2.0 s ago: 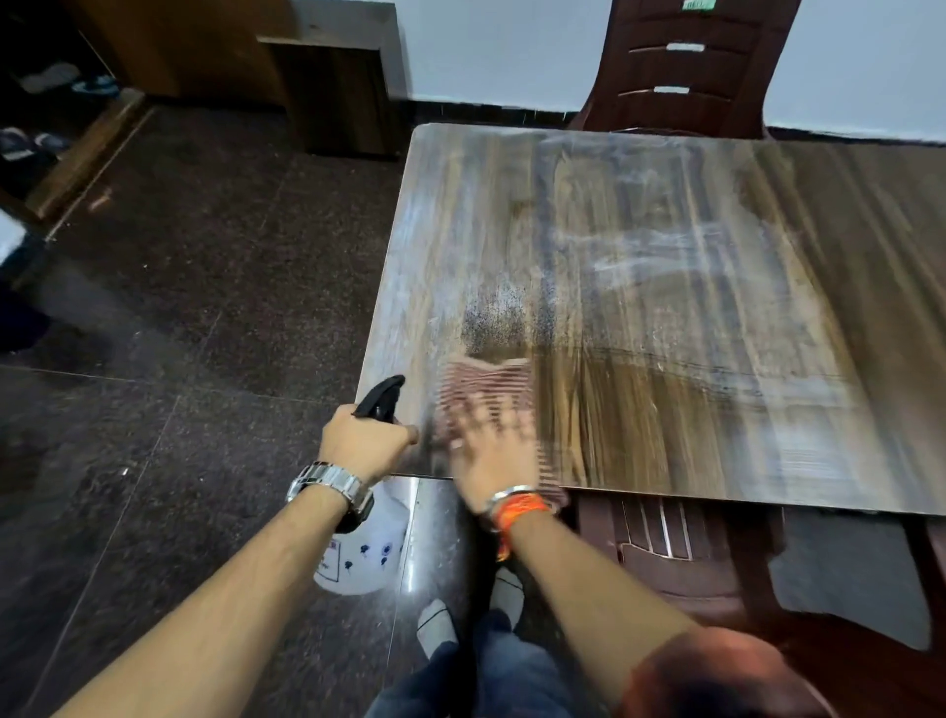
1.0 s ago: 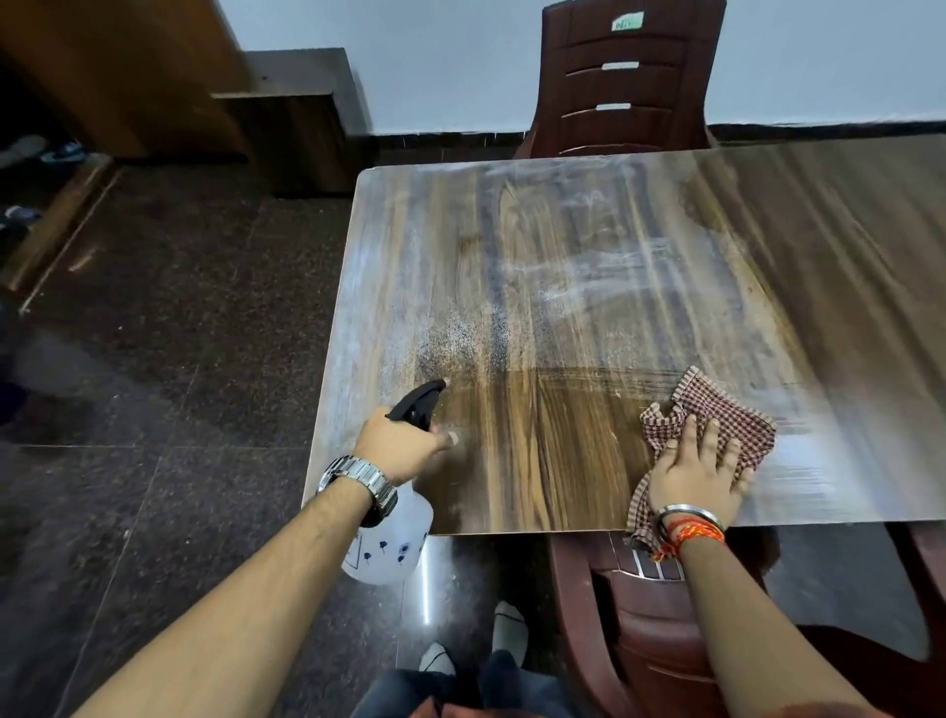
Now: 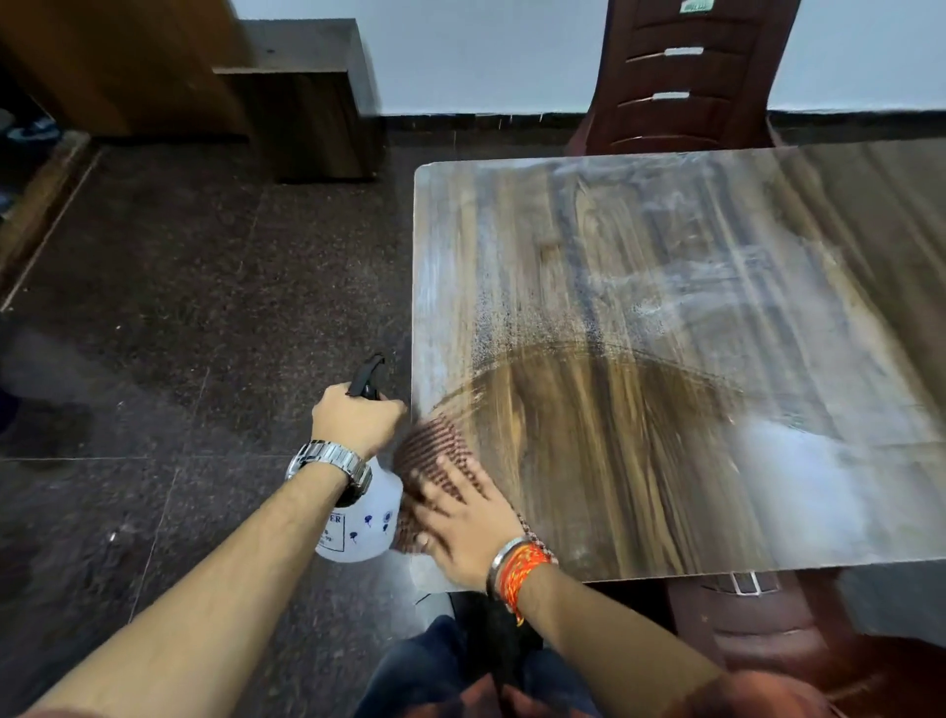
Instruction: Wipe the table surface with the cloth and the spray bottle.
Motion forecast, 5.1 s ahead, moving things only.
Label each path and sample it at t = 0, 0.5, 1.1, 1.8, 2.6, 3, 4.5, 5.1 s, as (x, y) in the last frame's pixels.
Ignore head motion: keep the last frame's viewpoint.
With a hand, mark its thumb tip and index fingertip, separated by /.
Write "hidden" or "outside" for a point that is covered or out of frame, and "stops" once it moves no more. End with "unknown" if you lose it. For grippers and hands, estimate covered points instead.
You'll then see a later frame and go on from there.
red checkered cloth: (438, 468) (704, 444) (706, 443) (783, 319) (780, 285) (495, 397) (503, 163) (500, 213)
white spray bottle with black nozzle: (358, 497) (462, 454) (648, 436) (644, 409) (559, 390) (420, 392) (363, 186) (414, 134)
left hand: (398, 402)/(391, 411) (513, 382)/(498, 392) (739, 383)/(716, 365) (710, 361)/(690, 359) (594, 330)/(583, 330) (447, 310)/(442, 323) (424, 158)/(404, 152) (477, 131)/(472, 129)
right hand: (428, 537)/(414, 499) (687, 488)/(691, 452) (690, 490)/(682, 454) (748, 353)/(750, 324) (739, 310)/(749, 287) (431, 430)/(417, 397) (483, 176)/(498, 157) (439, 195)/(441, 186)

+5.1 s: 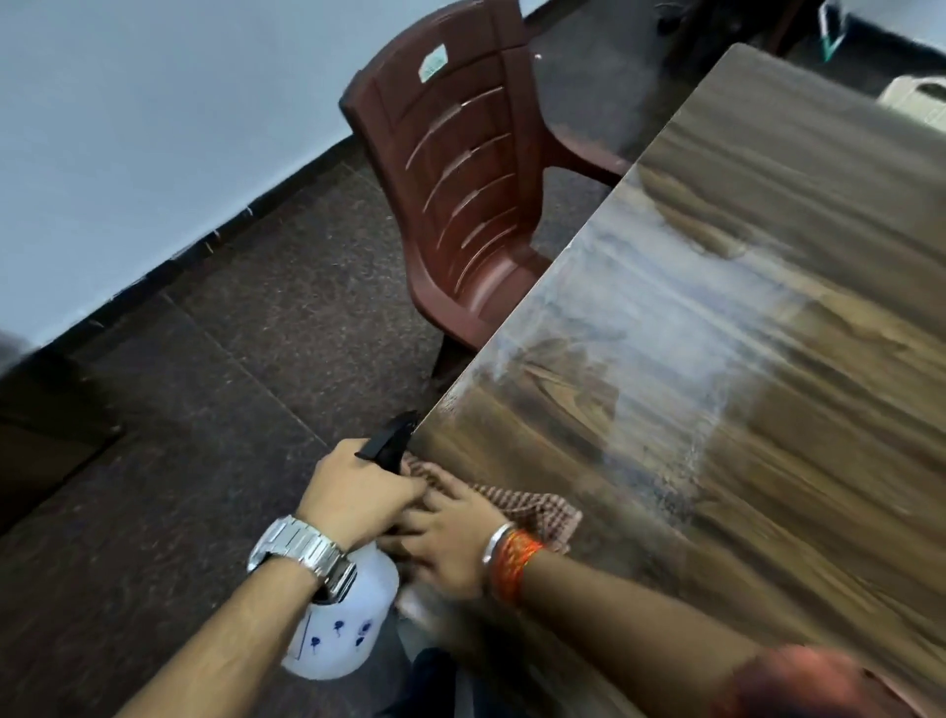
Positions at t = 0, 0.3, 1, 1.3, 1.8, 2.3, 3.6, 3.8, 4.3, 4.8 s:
red checkered cloth: (495, 503) (515, 370) (705, 279) (603, 486) (807, 404) (520, 583) (745, 659) (615, 464) (550, 343) (613, 242)
white spray bottle with black nozzle: (346, 595) (408, 523) (497, 402) (541, 432) (504, 531) (406, 621) (390, 419) (390, 380) (396, 267) (491, 205)
left hand: (416, 479)/(405, 483) (463, 433)/(459, 433) (547, 333)/(545, 333) (594, 362)/(593, 366) (599, 466)/(574, 462) (506, 549)/(495, 548) (488, 386)/(472, 381) (481, 357)/(465, 353) (485, 279)/(466, 267) (565, 205)/(554, 198)
right hand: (407, 566)/(380, 536) (475, 397)/(455, 366) (681, 310)/(681, 283) (570, 528)/(541, 487) (767, 431)/(780, 399) (490, 655)/(487, 591) (674, 646)/(714, 637) (562, 464)/(595, 452) (506, 345)/(538, 337) (573, 244)/(599, 235)

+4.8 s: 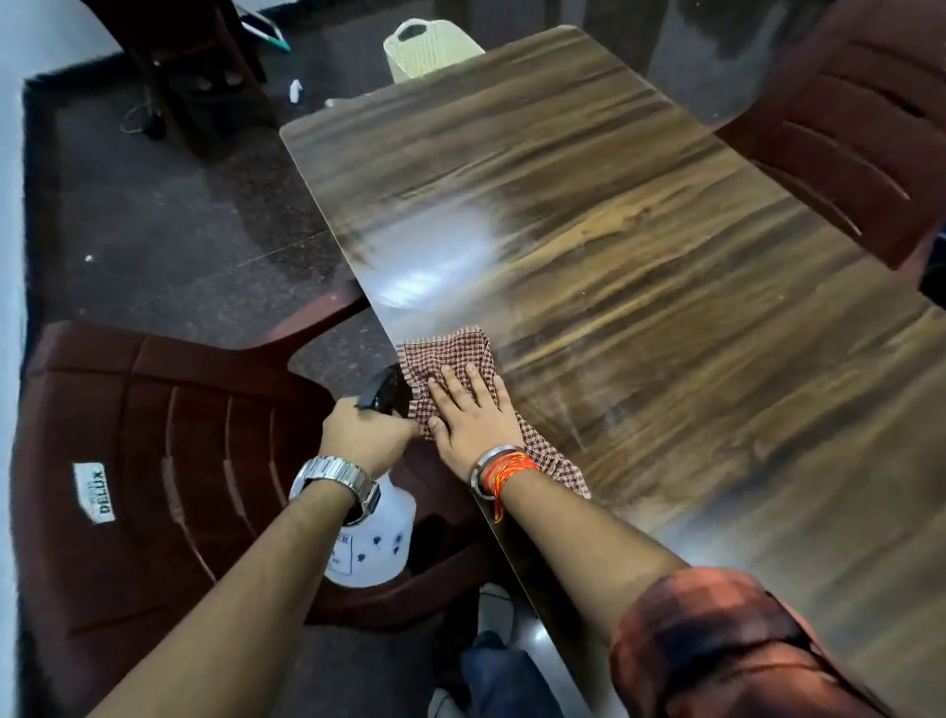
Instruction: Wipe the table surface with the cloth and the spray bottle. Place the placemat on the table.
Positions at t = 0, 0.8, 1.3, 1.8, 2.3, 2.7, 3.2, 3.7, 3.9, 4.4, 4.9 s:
red checkered cloth: (455, 376) (535, 409) (241, 355) (104, 229) (127, 112) (178, 38) outside outside (430, 31) (440, 76) (440, 79)
white spray bottle with black nozzle: (370, 515) (208, 480) outside outside outside (81, 5) outside outside (407, 5) (410, 34) (402, 26)
gray-brown woven placemat: hidden (331, 104) (331, 104) (331, 104) (331, 104) (331, 104) (331, 104) (331, 104) (331, 104) (331, 104) (372, 82)
left hand: (416, 424)/(401, 433) (318, 381)/(293, 392) outside outside (56, 73)/(55, 49) (137, 12)/outside outside outside (414, 28)/(429, 16) (410, 51)/(427, 37) (353, 103)/(352, 95)
right hand: (437, 418)/(435, 382) (497, 435)/(518, 407) (236, 325)/(244, 296) (83, 174)/(83, 139) (115, 54)/(131, 37) outside outside outside (437, 17)/(445, 14) (435, 73)/(448, 77) (396, 109)/(405, 111)

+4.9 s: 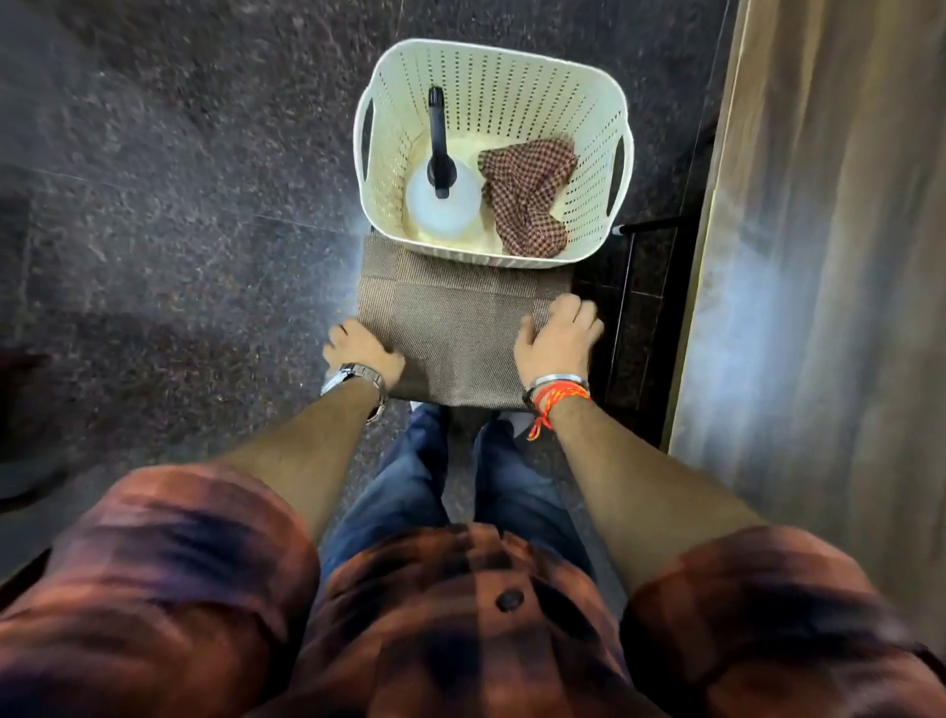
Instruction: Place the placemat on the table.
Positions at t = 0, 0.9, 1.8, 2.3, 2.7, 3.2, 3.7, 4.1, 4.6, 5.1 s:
gray-brown woven placemat: (461, 326) (549, 465) outside outside outside outside outside outside outside outside
left hand: (395, 352)/(352, 333) (580, 350)/(567, 328) outside outside outside outside outside outside outside outside
right hand: (531, 318)/(553, 309) (613, 339)/(625, 330) outside outside outside outside outside outside outside outside

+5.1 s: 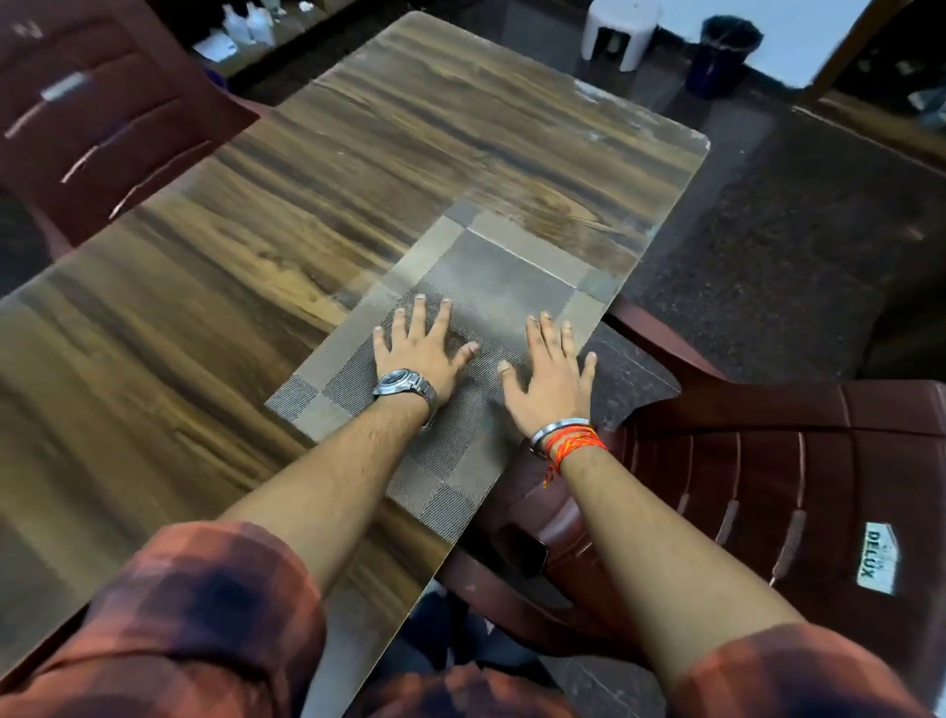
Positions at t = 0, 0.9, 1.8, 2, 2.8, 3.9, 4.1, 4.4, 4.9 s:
gray-brown woven placemat: outside outside outside outside outside outside outside (116, 313) (251, 270)
left hand: (476, 340)/(446, 297) outside outside outside outside outside outside outside (140, 201)/(186, 181)
right hand: (505, 364)/(533, 318) outside outside outside outside outside outside (3, 293)/(41, 275) (142, 215)/(199, 225)

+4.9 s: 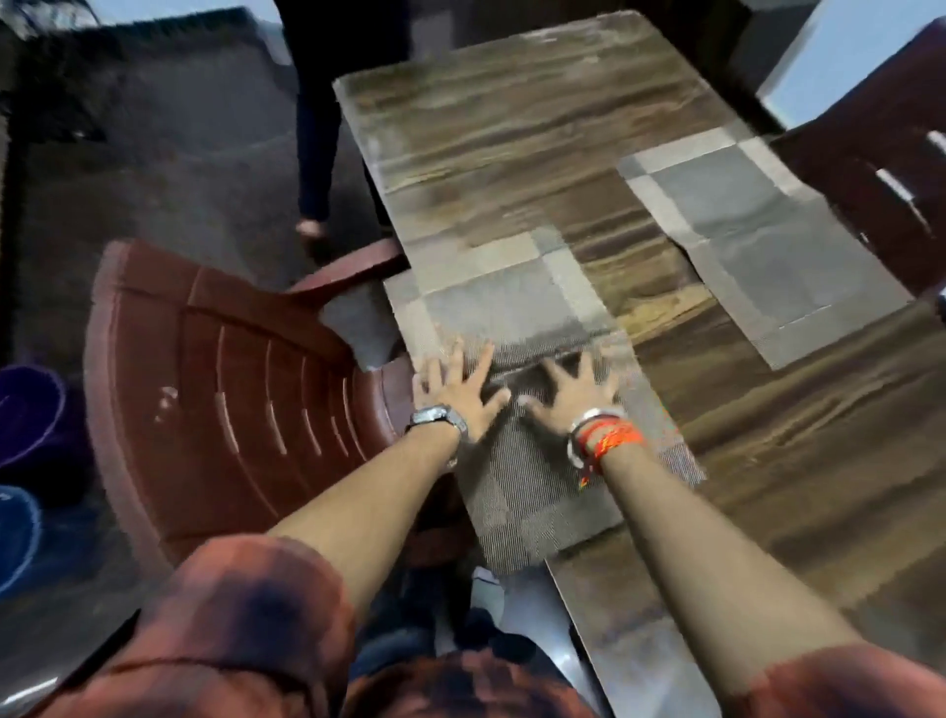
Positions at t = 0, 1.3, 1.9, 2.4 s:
gray-brown woven placemat: (529, 378) (540, 316) stops
left hand: (509, 390)/(489, 346) (524, 327)/(506, 293) stops
right hand: (521, 399)/(548, 358) (520, 344)/(552, 301) (520, 344)/(551, 301) (531, 339)/(567, 313)

